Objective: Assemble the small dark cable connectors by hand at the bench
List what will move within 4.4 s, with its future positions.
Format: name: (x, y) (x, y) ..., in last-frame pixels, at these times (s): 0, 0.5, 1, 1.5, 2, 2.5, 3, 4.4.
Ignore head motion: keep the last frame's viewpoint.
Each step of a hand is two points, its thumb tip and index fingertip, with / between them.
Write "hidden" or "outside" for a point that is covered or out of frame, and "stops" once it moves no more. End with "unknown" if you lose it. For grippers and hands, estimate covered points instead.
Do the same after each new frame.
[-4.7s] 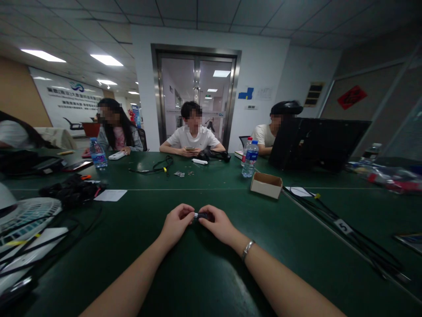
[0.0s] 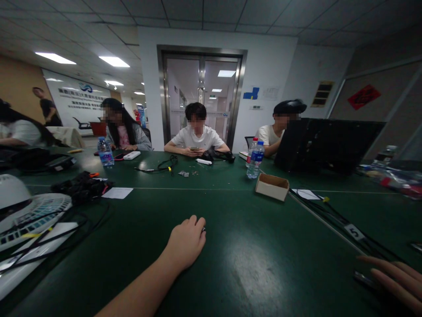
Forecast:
small dark connector with metal tip: (203, 229) (204, 227) (210, 218) (204, 214) (204, 214) (206, 212) (210, 206) (216, 214)
left hand: (205, 232)/(206, 228) (208, 228)/(208, 225) (211, 221)/(211, 215) (211, 220)/(206, 213) (208, 220)/(209, 213) (211, 216)/(212, 212) (210, 207)/(210, 205) (210, 212)/(208, 210)

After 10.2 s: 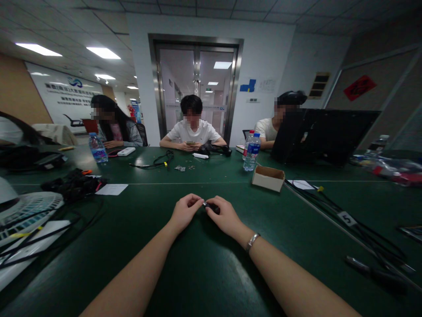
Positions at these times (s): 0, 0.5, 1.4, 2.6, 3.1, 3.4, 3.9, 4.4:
short dark connector sleeve: hidden hidden hidden hidden hidden hidden (255, 200) (340, 223)
right hand: (207, 209)/(204, 207) (207, 209)/(204, 206) (207, 209)/(204, 206) (208, 209)/(204, 207) (209, 210)/(203, 204) (210, 211)/(203, 203) (255, 202)/(258, 204) (338, 223)/(337, 226)

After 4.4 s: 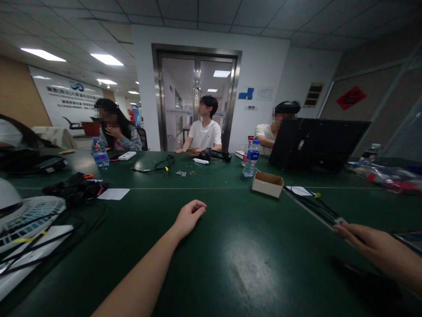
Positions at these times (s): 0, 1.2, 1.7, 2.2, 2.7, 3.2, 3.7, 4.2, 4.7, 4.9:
short dark connector sleeve: (337, 228) (297, 223) stops
left hand: (205, 208)/(206, 208) (222, 232)/(227, 223) (222, 231)/(227, 223) (221, 230)/(226, 219) (215, 225)/(217, 208) (216, 224)/(218, 218) (211, 217)/(211, 214) (206, 210)/(209, 207) (205, 206)/(206, 209) (205, 207)/(206, 209)
right hand: (336, 228)/(335, 231) (323, 248)/(318, 243) unknown

